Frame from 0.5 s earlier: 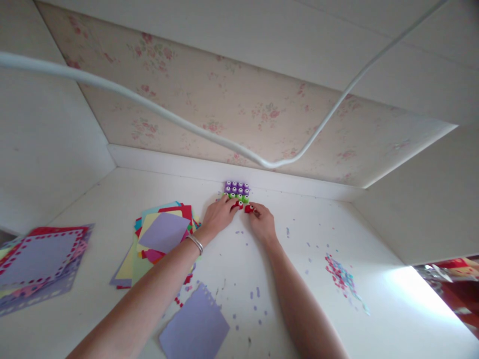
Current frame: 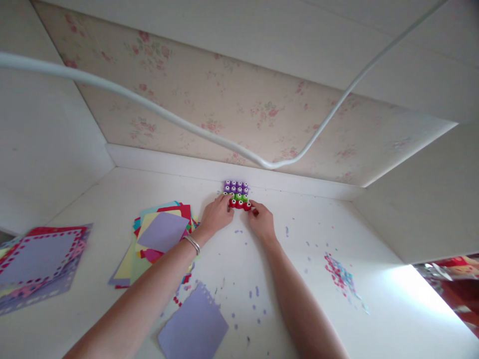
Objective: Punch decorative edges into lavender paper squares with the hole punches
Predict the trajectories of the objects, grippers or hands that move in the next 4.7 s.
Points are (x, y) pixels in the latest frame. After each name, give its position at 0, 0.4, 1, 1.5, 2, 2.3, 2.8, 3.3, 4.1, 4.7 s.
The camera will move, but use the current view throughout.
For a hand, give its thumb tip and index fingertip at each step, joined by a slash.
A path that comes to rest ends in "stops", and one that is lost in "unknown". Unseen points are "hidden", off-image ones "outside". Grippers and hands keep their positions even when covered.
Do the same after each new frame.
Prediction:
left hand: (229, 208)/(233, 197) (226, 208)/(232, 198) (219, 203)/(224, 196) (219, 203)/(224, 194) (220, 203)/(225, 199) (221, 204)/(226, 199) (221, 204)/(227, 200) (215, 207)/(221, 203) (185, 316)/(192, 320) (159, 276)/(167, 256)
right hand: (252, 211)/(248, 201) (249, 210)/(246, 202) (249, 211)/(249, 199) (248, 211)/(248, 199) (248, 212)/(247, 200) (248, 212)/(247, 200) (251, 207)/(253, 198) (265, 216)/(262, 214) (258, 306)/(254, 309) (245, 312)/(235, 321)

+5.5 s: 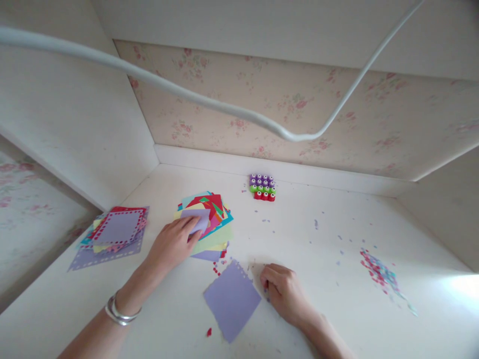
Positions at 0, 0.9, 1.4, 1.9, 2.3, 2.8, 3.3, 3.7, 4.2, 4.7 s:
left hand: (200, 231)/(202, 219) (188, 232)/(196, 224) (179, 233)/(198, 215) (202, 235)/(199, 221) (188, 227)/(187, 225) (183, 227)/(193, 214) (200, 225)/(199, 214) (179, 226)/(199, 209) (196, 223)/(203, 209) (203, 226)/(204, 207)

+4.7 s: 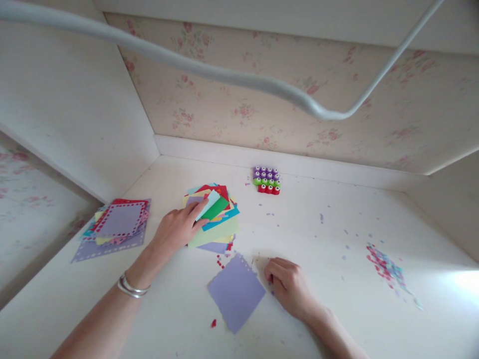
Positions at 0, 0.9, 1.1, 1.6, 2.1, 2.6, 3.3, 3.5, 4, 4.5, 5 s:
red craft punch: (276, 190) (276, 190) (276, 190) (276, 190) (276, 190) (276, 190) (276, 190) (276, 190) (276, 190) (282, 220) (265, 258)
stack of plain colored paper squares: (208, 214) (209, 213) (209, 213) (209, 213) (208, 213) (203, 205) stops
stack of colored papers with punched borders: (116, 226) (116, 226) (116, 226) (116, 226) (116, 226) (116, 226) (123, 223) (125, 222) (121, 222) (126, 222) (126, 222)
left hand: (206, 219)/(207, 200) (205, 215)/(206, 204) (215, 221)/(207, 204) (198, 208)/(196, 205) (219, 253)/(225, 225) (180, 224)/(187, 214) unknown
right hand: (283, 281)/(270, 285) (282, 280)/(271, 286) (282, 280)/(271, 285) (282, 281)/(271, 285) (280, 278)/(269, 282) (278, 274)/(270, 281) (278, 275)/(269, 282) (279, 272)/(270, 277) (281, 201)/(275, 190) (283, 221)/(279, 215) (269, 264)/(265, 251)

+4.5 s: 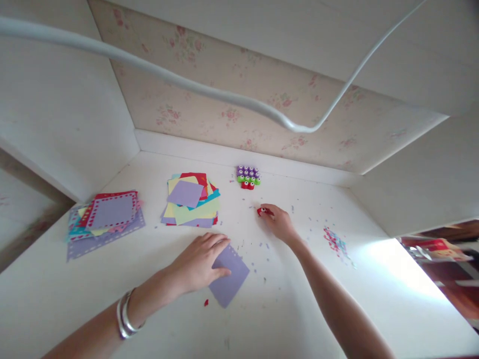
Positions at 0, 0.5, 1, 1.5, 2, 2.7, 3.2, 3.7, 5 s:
red craft punch: (262, 211) (250, 242) (248, 244) (250, 243) (247, 246) (245, 248) (243, 251) (241, 252) hidden
lavender paper square with punched edges: (228, 274) (229, 271) (235, 267) (230, 265) (232, 267) (231, 268) (232, 269) (231, 270) hidden
left hand: (227, 270)/(233, 244) (233, 250)/(233, 252) (234, 259)/(237, 239) (231, 245)/(233, 242) (233, 243)/(235, 239) (233, 244)/(235, 237) (233, 245)/(235, 237) (234, 247)/(237, 237) (253, 257)/(257, 241)
right hand: (263, 212)/(260, 208) (253, 246)/(249, 237) (253, 247)/(248, 238) (254, 246)/(250, 237) (250, 250)/(246, 242) (249, 253)/(244, 246) (247, 256)/(242, 250) (247, 259)/(240, 253) (248, 259)/(243, 261)

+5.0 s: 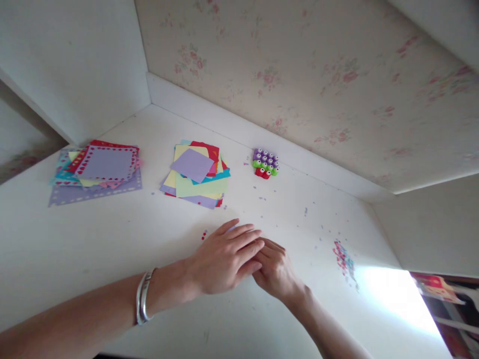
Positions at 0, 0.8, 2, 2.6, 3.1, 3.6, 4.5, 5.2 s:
red craft punch: hidden (243, 246) (320, 218) (316, 213) stops
red craft punch: (266, 175) (266, 175) (266, 175) (266, 175) (266, 175) (252, 202) (226, 230) (229, 233)
lavender paper square with punched edges: hidden (229, 262) (236, 260) (250, 261) (254, 243) stops
left hand: (258, 258)/(266, 241) (233, 262)/(238, 241) (234, 260)/(238, 241) (235, 260)/(243, 253) (234, 266)/(242, 262) (228, 238)/(236, 229) stops
right hand: (249, 256)/(243, 256) (248, 258)/(239, 252) (319, 218)/(322, 214) (320, 216)/(318, 207) (272, 185)/(269, 172) (259, 205)/(261, 189) (266, 237)/(264, 236) (265, 231)/(263, 228)

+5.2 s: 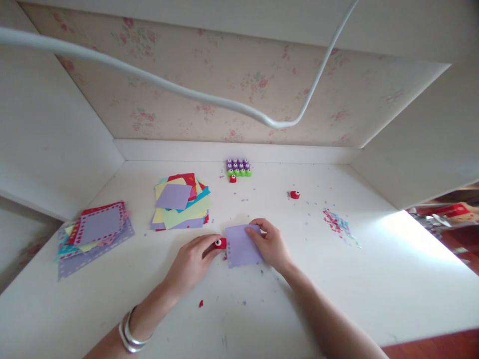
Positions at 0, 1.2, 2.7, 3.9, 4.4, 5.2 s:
lavender paper square with punched edges: (245, 245) (241, 248) (240, 248) (248, 252) (248, 253) (241, 254)
right hand: (248, 228)/(249, 227) (243, 248)/(234, 240) (243, 248)/(236, 240) (252, 229)/(248, 226) (252, 230)/(249, 227) (245, 251)/(236, 240)

